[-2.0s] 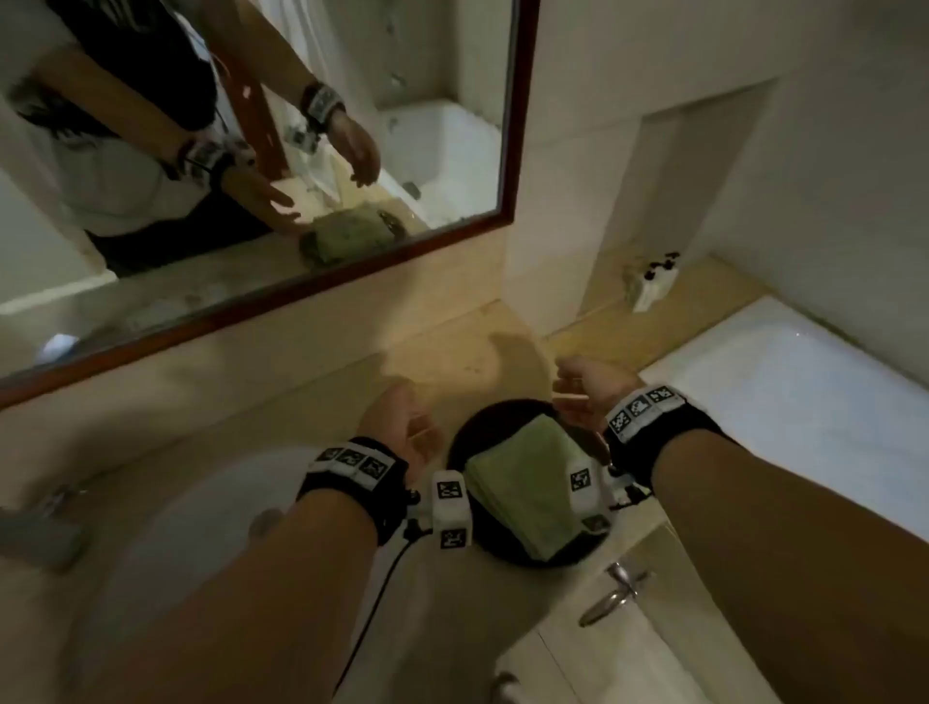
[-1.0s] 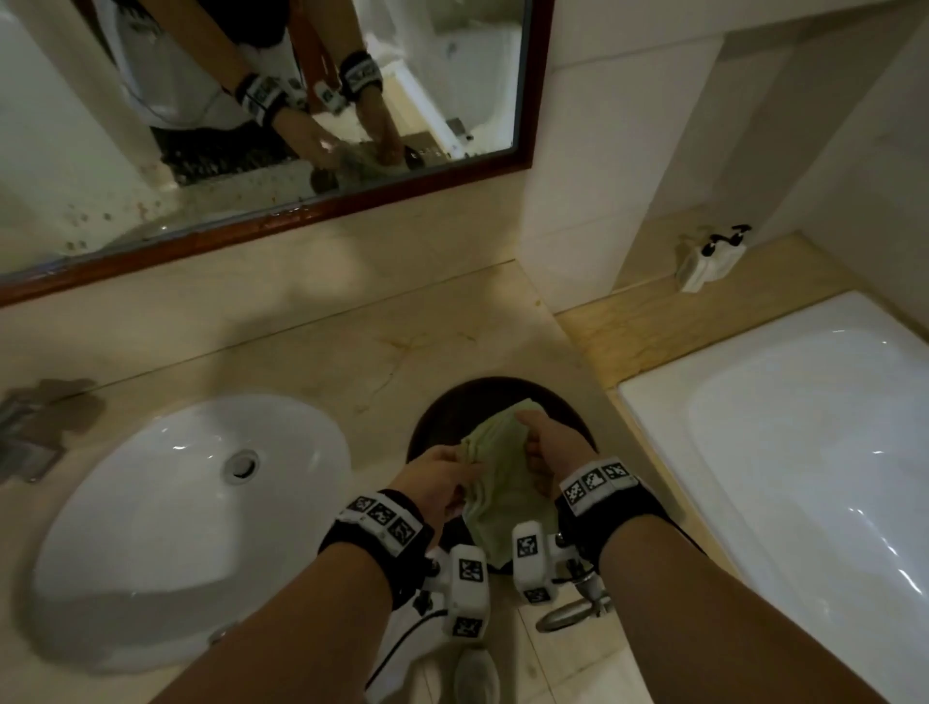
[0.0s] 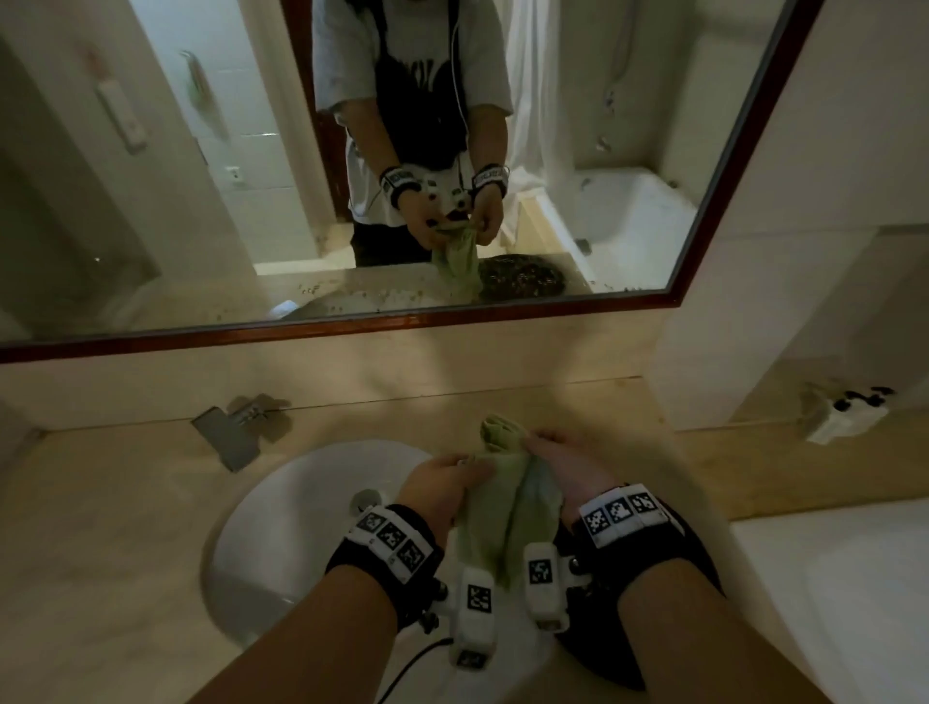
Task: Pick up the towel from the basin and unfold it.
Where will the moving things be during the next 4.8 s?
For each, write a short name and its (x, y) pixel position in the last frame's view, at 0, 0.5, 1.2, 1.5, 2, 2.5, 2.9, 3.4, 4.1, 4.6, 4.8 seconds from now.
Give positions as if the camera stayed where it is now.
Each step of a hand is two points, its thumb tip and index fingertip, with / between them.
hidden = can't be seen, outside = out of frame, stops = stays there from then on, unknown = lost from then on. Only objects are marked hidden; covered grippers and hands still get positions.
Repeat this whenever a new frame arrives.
light green towel with blue trim: (505, 501) (513, 486) (544, 464) (512, 455) (482, 448) (447, 396) (403, 392) (386, 323) (804, 390) outside outside
left hand: (497, 465)/(492, 466) (465, 483)/(464, 484) (480, 395)/(480, 412) (485, 353)/(481, 369) (463, 346)/(464, 337) (450, 211)/(439, 220) (374, 209)/(366, 249) (423, 268)/(443, 260) (743, 118)/(679, 188) (858, 40)/(782, 41) outside/(700, 9)
right hand: (519, 437)/(518, 439) (542, 420)/(538, 403) (585, 377)/(578, 367) (579, 391)/(576, 399) (557, 363)/(551, 362) (477, 429)/(488, 414) (501, 342)/(498, 339) (453, 183)/(442, 121) (919, 162)/outside outside outside

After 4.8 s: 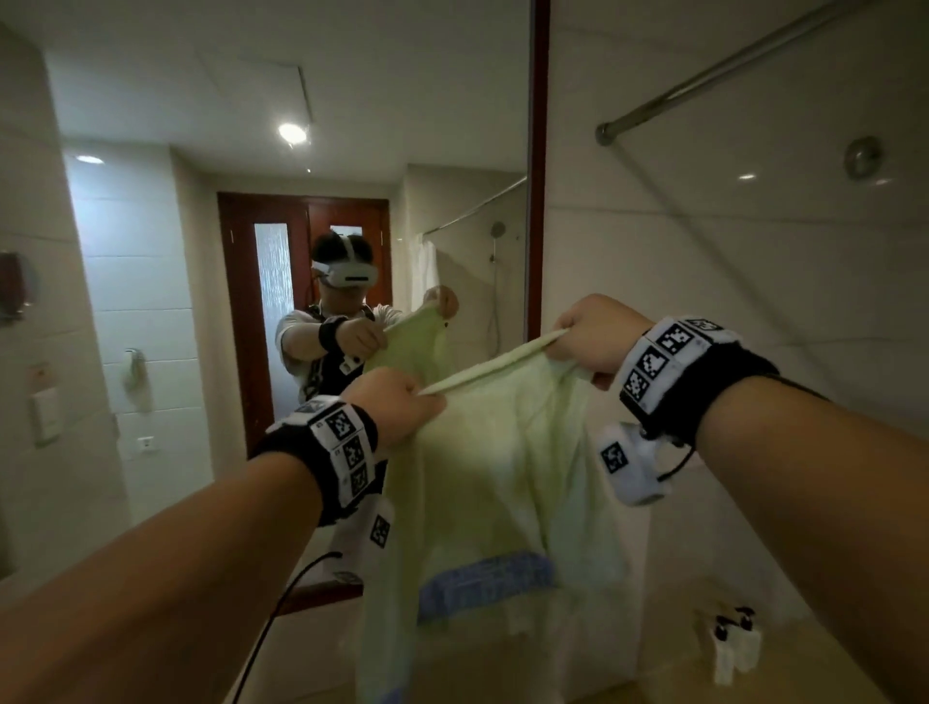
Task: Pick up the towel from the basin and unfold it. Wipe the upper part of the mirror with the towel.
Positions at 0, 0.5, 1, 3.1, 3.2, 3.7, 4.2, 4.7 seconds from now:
light green towel with blue trim: (486, 508) (508, 393) (524, 303) (511, 158) stops
left hand: (449, 397)/(418, 422) (460, 296)/(471, 316) (484, 201)/(490, 207) (504, 10)/(492, 3) (505, 12)/outside (492, 70)/outside (499, 56)/outside (496, 51)/(510, 11)
right hand: (557, 350)/(552, 358) (552, 282)/(537, 272) (537, 221)/(541, 212) (533, 27)/(521, 26) (529, 29)/(523, 16) (529, 50)/(526, 24) (535, 33)/(535, 28) (519, 38)/(519, 27)

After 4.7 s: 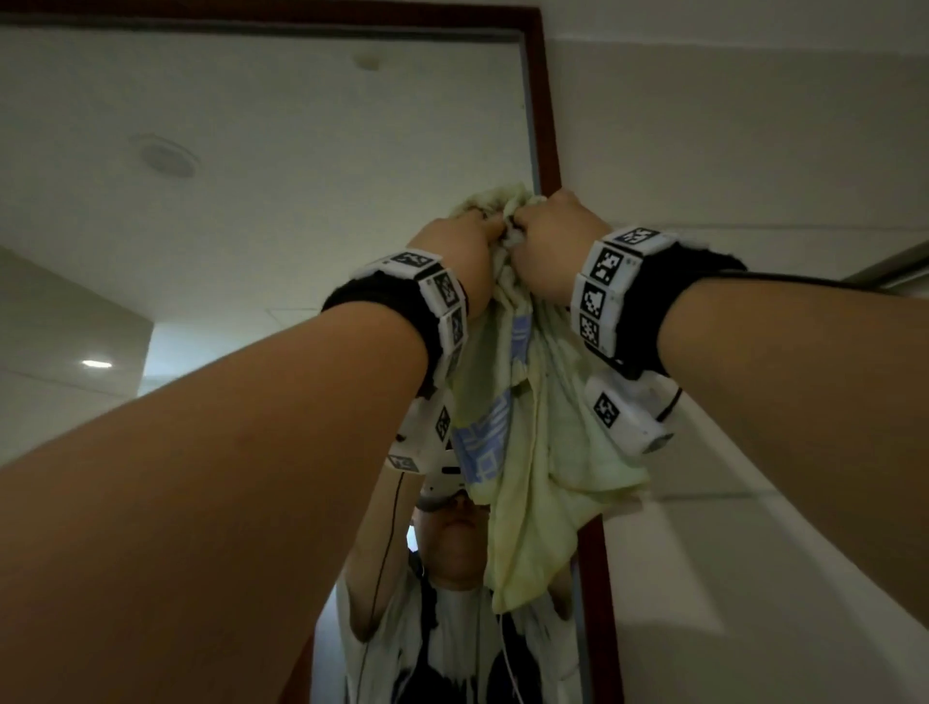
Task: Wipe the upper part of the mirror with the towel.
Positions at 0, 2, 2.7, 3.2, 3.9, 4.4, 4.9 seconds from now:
light green towel with blue trim: (530, 399) (529, 411) (524, 441) (530, 611) (507, 562) (476, 363) (479, 446)
left hand: (481, 263)/(501, 213) (484, 258)/(480, 255) (526, 347)/(496, 258) (526, 495)/(514, 394) (496, 432)/(503, 354) (480, 277)/(485, 225) (480, 353)/(492, 299)

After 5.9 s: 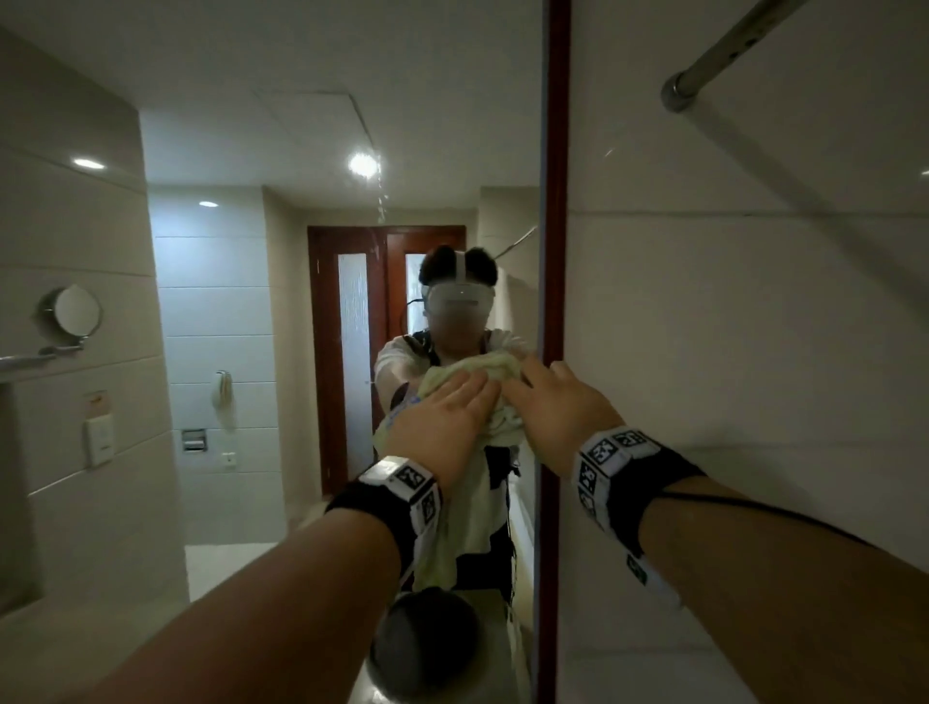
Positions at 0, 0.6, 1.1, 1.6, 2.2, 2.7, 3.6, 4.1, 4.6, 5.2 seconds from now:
light green towel with blue trim: (479, 457) (493, 317) (507, 436) (507, 562) (498, 471) (500, 563) (496, 661) (499, 690) outside (512, 586)
left hand: (486, 419)/(502, 366) (483, 256)/(496, 212) (497, 382)/(501, 347) (505, 534)/(506, 498) (492, 417)/(501, 379) (497, 536)/(502, 508) (485, 650)/(503, 626) (486, 694)/(506, 664) (464, 640)/(447, 627) (509, 607)/(507, 544)
right hand: (530, 417)/(507, 387) (528, 268)/(511, 216) (534, 363)/(523, 343) (535, 517)/(521, 499) (525, 407)/(510, 379) (525, 527)/(517, 504) (531, 658)/(516, 626) (529, 699)/(515, 663) outside/(494, 618) (523, 579)/(516, 539)

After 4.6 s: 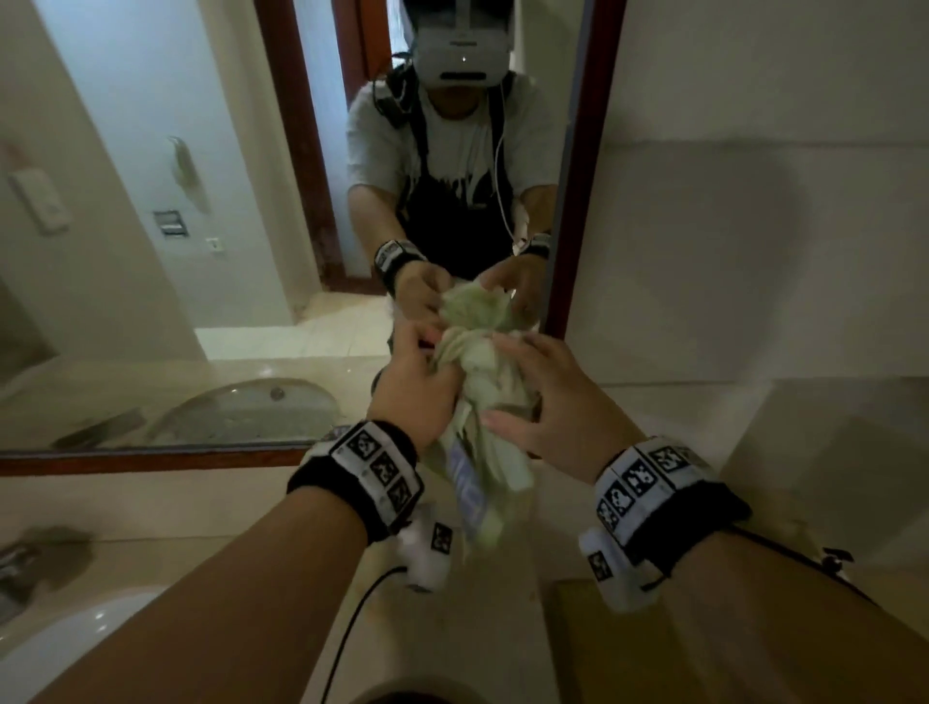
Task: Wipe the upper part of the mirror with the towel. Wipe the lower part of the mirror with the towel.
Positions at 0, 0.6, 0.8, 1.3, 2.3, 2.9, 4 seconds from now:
light green towel with blue trim: (482, 421) (517, 306) (512, 324) (495, 433) (496, 328) (501, 431) (512, 485)
left hand: (461, 357)/(443, 346) (513, 325)/(516, 259) (504, 332)/(506, 278) (483, 447)/(494, 424) (500, 349)/(481, 353) (497, 447)/(483, 440) (487, 454)/(507, 488)
right hand: (485, 413)/(496, 336) (531, 299)/(526, 260) (533, 313)/(523, 267) (521, 439)/(504, 408) (505, 404)/(501, 338) (491, 473)/(497, 448) (531, 435)/(506, 450)

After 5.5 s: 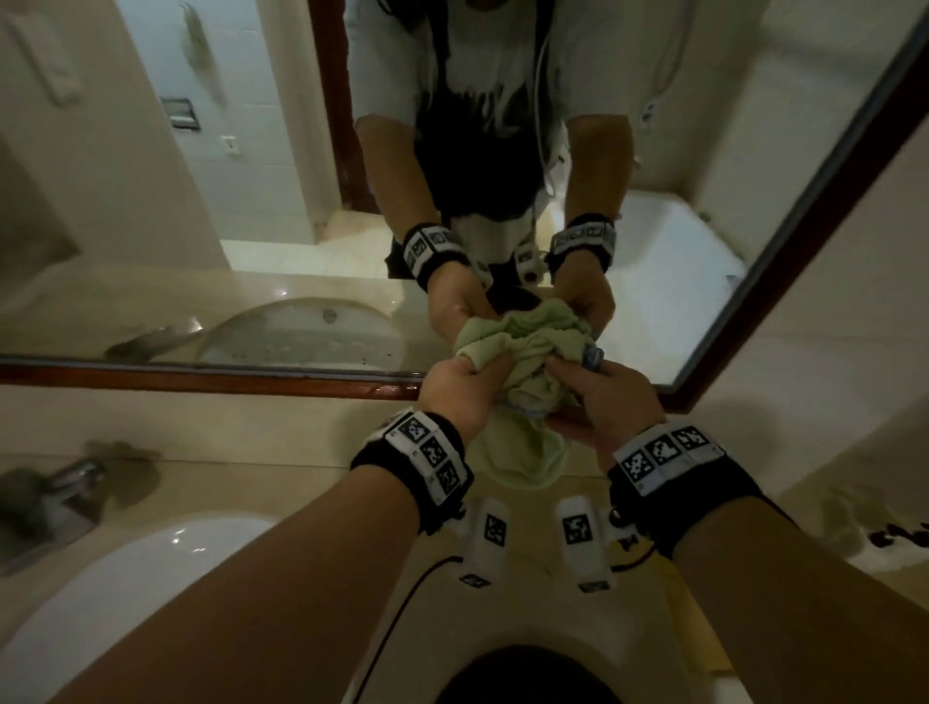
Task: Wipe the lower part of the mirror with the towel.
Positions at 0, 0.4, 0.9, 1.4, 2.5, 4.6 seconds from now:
light green towel with blue trim: (525, 395) (293, 383) (49, 373) (180, 373) (626, 395) (608, 439)
left hand: (519, 352)/(506, 361) (266, 341)/(285, 347) (36, 328)/(65, 330) (167, 327)/(193, 342) (644, 362)/(612, 370) (615, 470)/(610, 419)
right hand: (546, 358)/(551, 356) (303, 353)/(309, 358) (57, 357)/(83, 364) (188, 363)/(195, 380) (636, 364)/(634, 388) (675, 398)/(624, 408)

